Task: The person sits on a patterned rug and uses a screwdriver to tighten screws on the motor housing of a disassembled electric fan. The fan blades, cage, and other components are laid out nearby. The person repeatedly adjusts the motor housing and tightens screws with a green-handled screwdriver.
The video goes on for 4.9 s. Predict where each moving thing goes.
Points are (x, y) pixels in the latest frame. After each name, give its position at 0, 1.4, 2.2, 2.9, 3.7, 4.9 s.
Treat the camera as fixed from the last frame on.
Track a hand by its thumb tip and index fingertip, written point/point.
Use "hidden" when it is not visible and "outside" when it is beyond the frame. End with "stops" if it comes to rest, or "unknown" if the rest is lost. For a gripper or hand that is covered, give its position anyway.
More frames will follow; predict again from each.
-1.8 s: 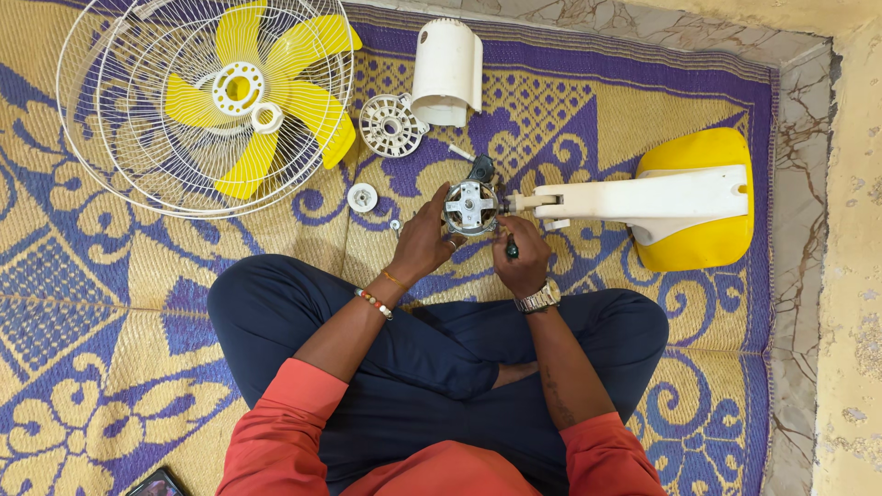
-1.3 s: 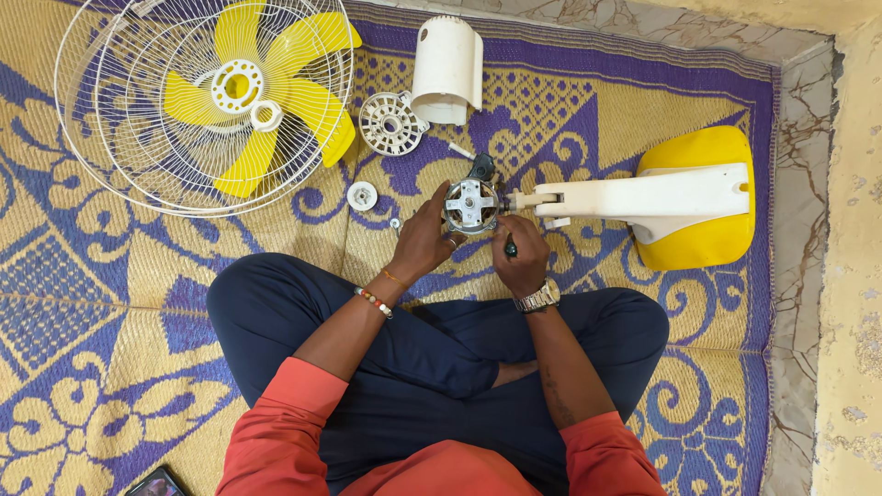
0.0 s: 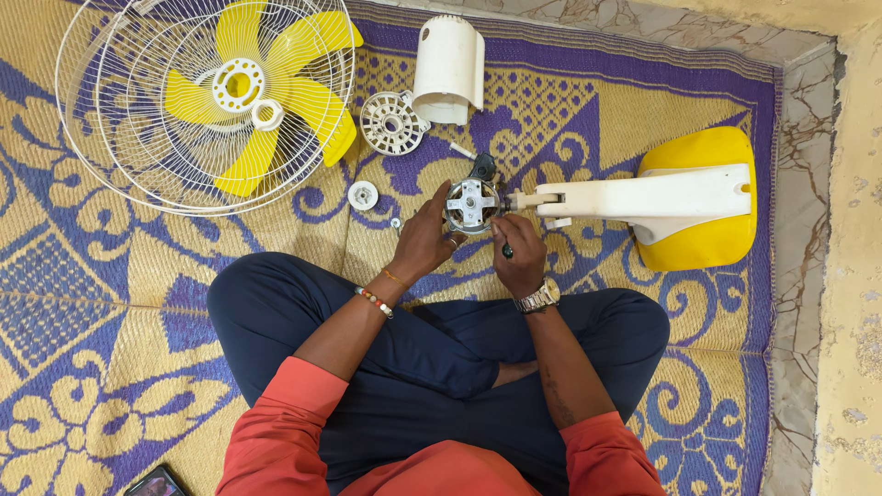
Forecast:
green-handled screwdriver: (507, 249) (544, 242) (499, 269) (519, 258) (531, 251) (540, 247)
left hand: (462, 240)/(445, 180) (445, 239)/(429, 194) (412, 244)/(428, 228) (413, 224)/(413, 223) (379, 276)/(371, 272) (643, 468)/(642, 450)
right hand: (495, 226)/(495, 218) (520, 222)/(522, 220) (471, 251)/(473, 249) (494, 239)/(492, 240) (508, 235)/(507, 233) (520, 233)/(521, 223)

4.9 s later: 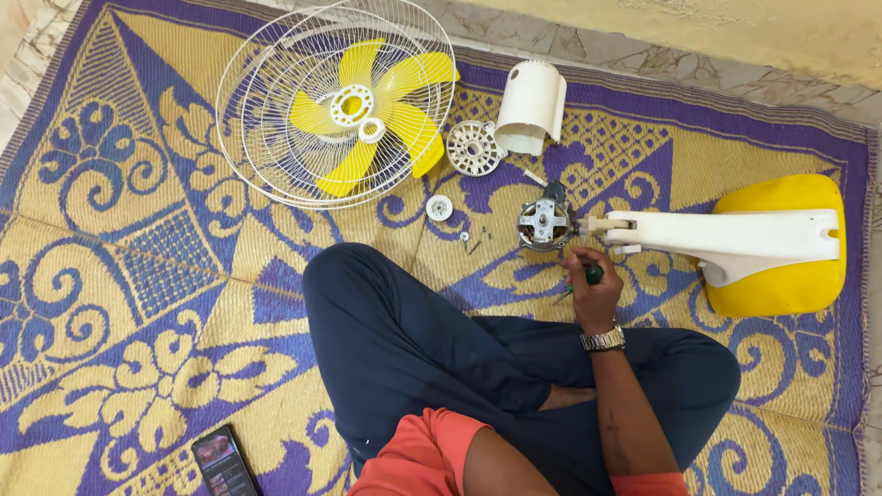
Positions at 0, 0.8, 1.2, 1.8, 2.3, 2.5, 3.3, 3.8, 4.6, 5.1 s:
green-handled screwdriver: (591, 274) (597, 273) (591, 270) (574, 272) (539, 168) (526, 170) (521, 172) (516, 174) (503, 168) (507, 177)
left hand: (681, 465)/(682, 455) (674, 471)/(681, 462) (667, 445)/(680, 436) (494, 198)/(501, 196) (509, 221)/(523, 212) (511, 220)/(525, 210) (516, 223)/(530, 212) (515, 222)/(530, 211) (518, 223)/(532, 213) (515, 214)/(524, 200)
right hand: (572, 258)/(574, 250) (577, 256)/(581, 247) (569, 254)/(576, 243) (554, 273)/(573, 242) (516, 176)/(537, 144) (505, 175)/(525, 147) (499, 177)/(518, 150) (496, 179)/(514, 152) (495, 176)/(502, 154) (488, 185)/(505, 163)

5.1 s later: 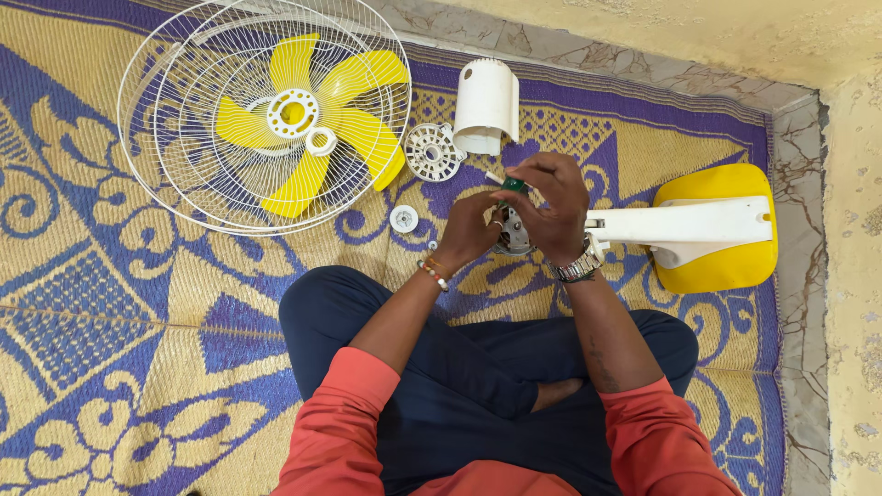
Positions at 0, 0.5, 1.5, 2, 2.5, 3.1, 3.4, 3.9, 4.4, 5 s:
left hand: (498, 215)/(507, 200) (500, 196)/(501, 176) (504, 202)/(505, 180) (505, 209)/(501, 187) (501, 206)/(503, 184) (502, 204)/(503, 181) (503, 211)/(499, 184) (501, 205)/(501, 182) (500, 211)/(503, 182) (506, 214)/(504, 180)
right hand: (493, 195)/(511, 172) (498, 192)/(505, 170) (507, 182)/(502, 166) (498, 189)/(497, 174) (506, 184)/(501, 171) (503, 184)/(500, 166) (497, 191)/(496, 167) (506, 187)/(501, 167) (500, 190)/(496, 177) (495, 193)/(506, 170)

